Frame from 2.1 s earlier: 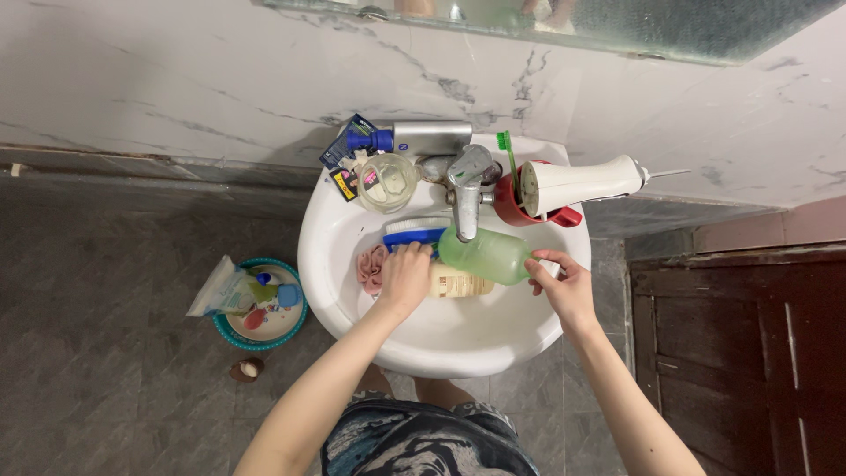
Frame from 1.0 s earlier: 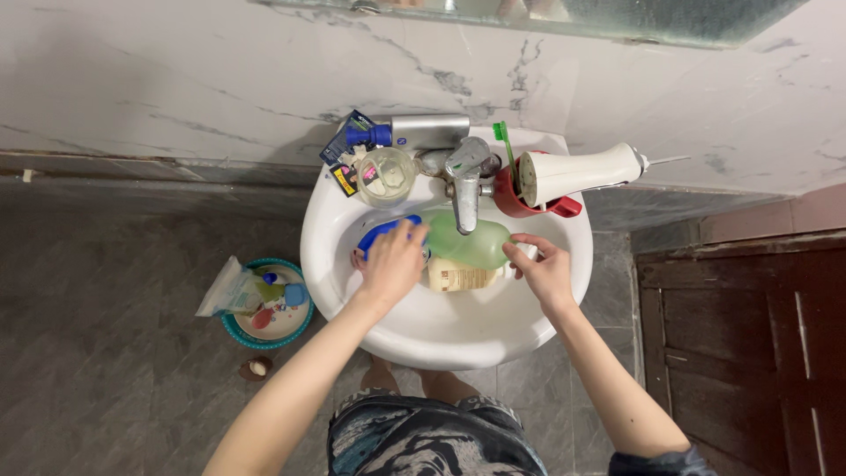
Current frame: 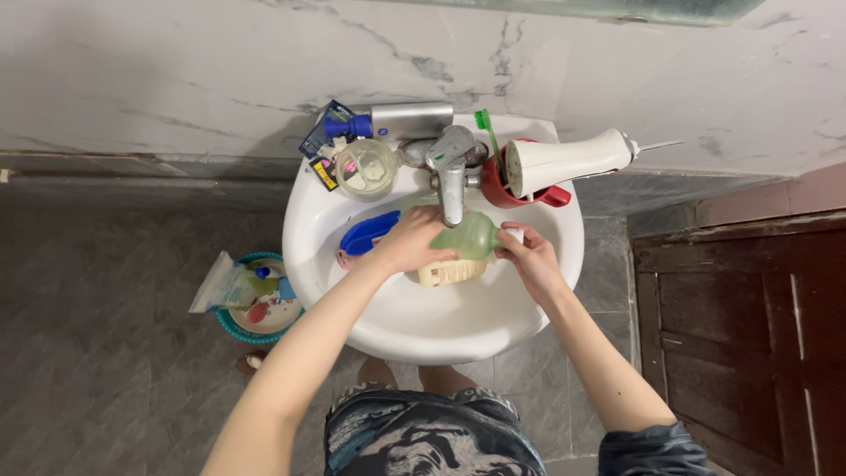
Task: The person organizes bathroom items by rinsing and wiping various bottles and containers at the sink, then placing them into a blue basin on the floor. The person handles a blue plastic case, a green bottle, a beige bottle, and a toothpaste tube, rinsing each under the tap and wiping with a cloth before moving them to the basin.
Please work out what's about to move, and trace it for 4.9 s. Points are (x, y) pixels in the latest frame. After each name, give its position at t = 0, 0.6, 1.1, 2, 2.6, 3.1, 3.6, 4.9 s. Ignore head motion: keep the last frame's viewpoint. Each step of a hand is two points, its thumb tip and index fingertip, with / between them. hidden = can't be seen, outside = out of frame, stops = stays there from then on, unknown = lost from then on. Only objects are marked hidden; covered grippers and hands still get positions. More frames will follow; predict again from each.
green bottle with white cap: (463, 237) (458, 232) (454, 231) (453, 235) (466, 220) (452, 219) (468, 222) (463, 236)
left hand: (455, 258)/(459, 216) (435, 259)/(436, 209) (428, 254)/(440, 207) (427, 249)/(435, 209) (410, 214)/(433, 214) (477, 226)/(491, 221) (424, 219)/(428, 213) (440, 284)/(440, 220)
right hand: (504, 236)/(502, 226) (498, 251)/(497, 222) (491, 254)/(494, 223) (491, 246)/(502, 239) (497, 245)/(513, 230) (492, 248)/(500, 225) (498, 245)/(510, 228) (510, 232)/(512, 235)

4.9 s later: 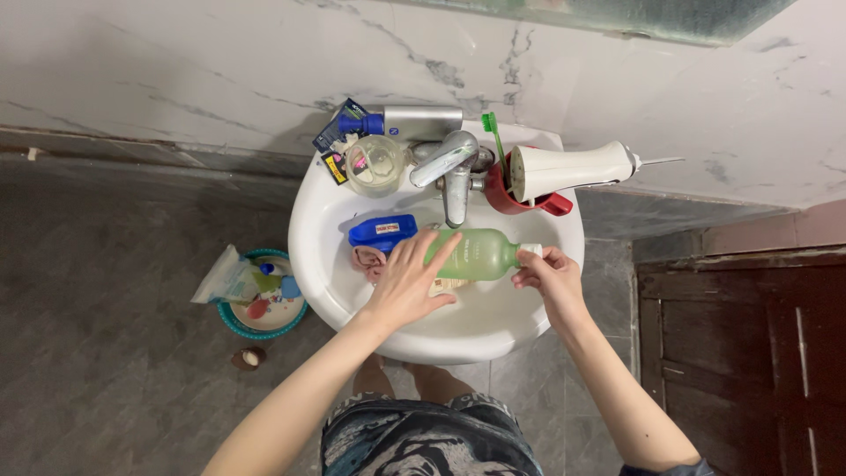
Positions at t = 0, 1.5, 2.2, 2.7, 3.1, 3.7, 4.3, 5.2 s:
green bottle with white cap: (476, 254) (366, 260) (237, 268) (207, 289) (248, 319) (264, 303) (275, 301) (284, 286)
left hand: (450, 300)/(455, 235) (292, 339)/(240, 278) (2, 404)/outside (27, 360)/(8, 337) (136, 342)/(127, 326) (210, 314)/(202, 303) (221, 311)/(215, 302) (238, 306)/(235, 292)
right hand: (522, 253)/(525, 256) (288, 343)/(298, 277) (116, 350)/(74, 300) (107, 344)/(73, 300) (179, 342)/(162, 307) (238, 313)/(228, 291) (267, 290)/(261, 274) (254, 284)/(264, 273)

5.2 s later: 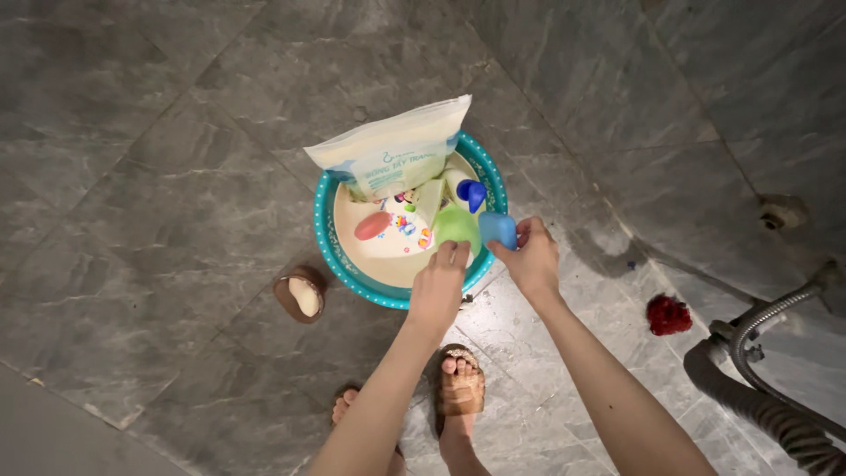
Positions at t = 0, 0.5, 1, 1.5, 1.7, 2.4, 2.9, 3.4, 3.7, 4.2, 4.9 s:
green bottle with white cap: (456, 231) (459, 227) (454, 224) (435, 225) stops
small light blue box: (497, 230) (497, 215) (482, 213) (457, 203) (457, 203) (457, 203) (457, 203) hidden hidden hidden hidden
left hand: (456, 272)/(465, 245) (467, 262)/(469, 229) (469, 256)/(464, 227) (478, 262)/(476, 231) (582, 291)/(587, 267) unknown
right hand: (491, 244)/(517, 234) (492, 229)/(511, 216) (496, 225)/(494, 212) (540, 248)/(540, 228) (632, 294)/(636, 260) outside outside outside outside outside outside

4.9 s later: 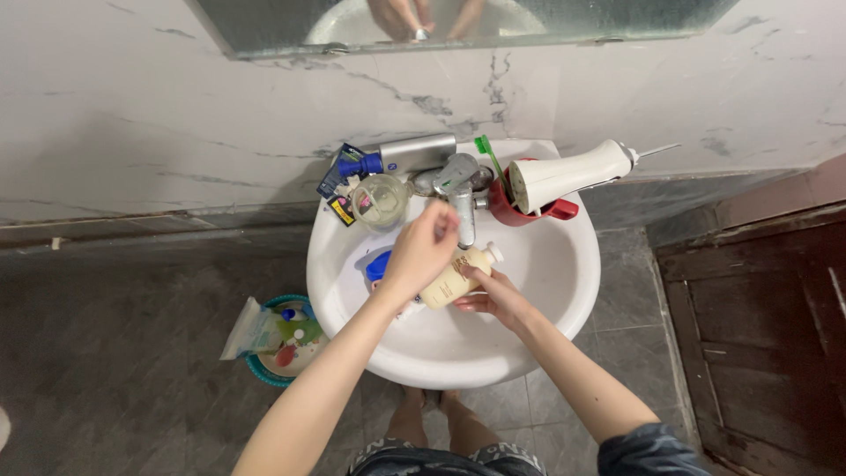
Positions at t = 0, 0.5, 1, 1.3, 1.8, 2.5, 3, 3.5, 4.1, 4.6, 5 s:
beige bottle with white cap: (457, 276) (456, 272) (449, 276) (451, 276) (450, 277) (446, 277) (441, 273) (444, 278) (459, 267) (473, 269) (478, 276)
left hand: (451, 237)/(449, 226) (454, 300)/(441, 247) (444, 305)/(438, 251) (452, 305)/(437, 251) (453, 305)/(437, 255) (450, 306)/(432, 257) (449, 298)/(425, 253) (448, 305)/(435, 256) (450, 287)/(436, 254) (476, 268)/(463, 250) (473, 266)/(463, 252)
right hand: (465, 269)/(461, 276) (457, 276)/(451, 275) (470, 257)/(468, 245) (471, 251)/(475, 240) (471, 251)/(469, 242) (464, 250)/(459, 254) (465, 249)/(457, 250) (468, 253)/(462, 252) (494, 248)/(487, 246) (495, 249)/(485, 253) (499, 253)/(491, 250)

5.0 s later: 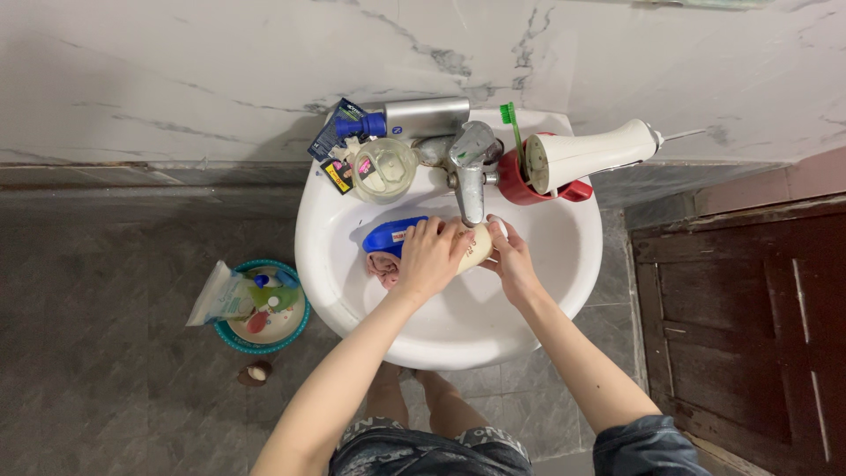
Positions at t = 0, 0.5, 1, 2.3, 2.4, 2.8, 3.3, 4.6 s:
beige bottle with white cap: (473, 247) (473, 247) (479, 242) (467, 242) (468, 240) (461, 243) (462, 262) (455, 248)
left hand: (470, 238)/(459, 222) (441, 225)/(449, 222) (432, 223)/(450, 221) (440, 256)/(433, 244) (442, 264)/(435, 245) (473, 265)/(449, 218) (473, 279)/(450, 233) (444, 242)/(426, 225)
right hand: (497, 223)/(487, 218) (511, 224)/(492, 226) (528, 228)/(507, 233) (500, 225)/(508, 216) (497, 224)/(508, 212) (463, 238)/(480, 218) (470, 239)/(465, 235) (456, 281)/(459, 227)

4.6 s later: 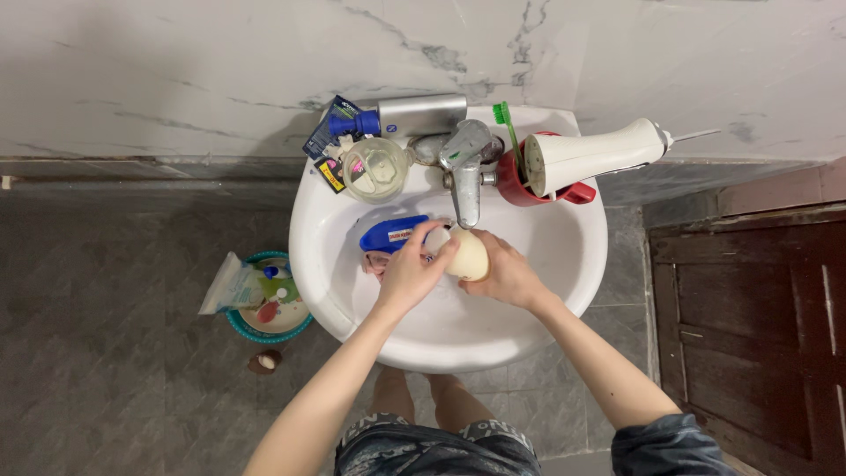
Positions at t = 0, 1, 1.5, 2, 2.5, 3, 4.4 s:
beige bottle with white cap: (464, 254) (463, 251) (466, 253) (465, 253) (467, 249) (442, 274) (342, 257)
pink cloth: (375, 263) (375, 263) (375, 263) (375, 263) (375, 263) (375, 263) (418, 300)
chrome faucet lever: (464, 143) (464, 143) (464, 143) (464, 143) (455, 152) (443, 134) (443, 134)
left hand: (453, 247)/(436, 229) (444, 244)/(437, 229) (449, 241)/(437, 224) (442, 240)/(435, 199) (416, 216)/(431, 162) (427, 260)/(413, 239) (271, 243)/(293, 251)
right hand: (463, 287)/(469, 233) (466, 282)/(470, 228) (467, 283)/(474, 226) (466, 284)/(472, 229) (468, 282)/(473, 225) (447, 307)/(443, 247) (451, 202)/(440, 227)

